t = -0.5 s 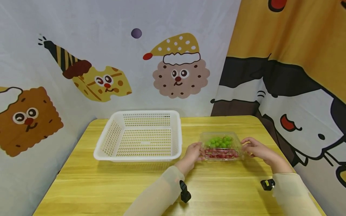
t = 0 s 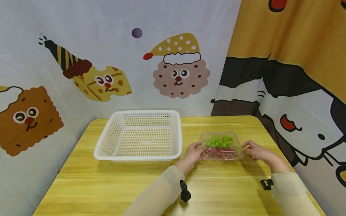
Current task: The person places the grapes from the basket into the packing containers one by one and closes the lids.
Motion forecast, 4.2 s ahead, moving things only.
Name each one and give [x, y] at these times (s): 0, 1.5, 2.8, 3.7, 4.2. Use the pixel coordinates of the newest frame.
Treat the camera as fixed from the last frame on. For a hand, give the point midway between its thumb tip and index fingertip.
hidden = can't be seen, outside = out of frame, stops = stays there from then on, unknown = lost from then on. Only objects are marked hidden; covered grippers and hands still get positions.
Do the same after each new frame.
left hand: [204, 145] [204, 144] [207, 159] [208, 158] [205, 153]
right hand: [245, 150] [243, 156] [240, 145] stops

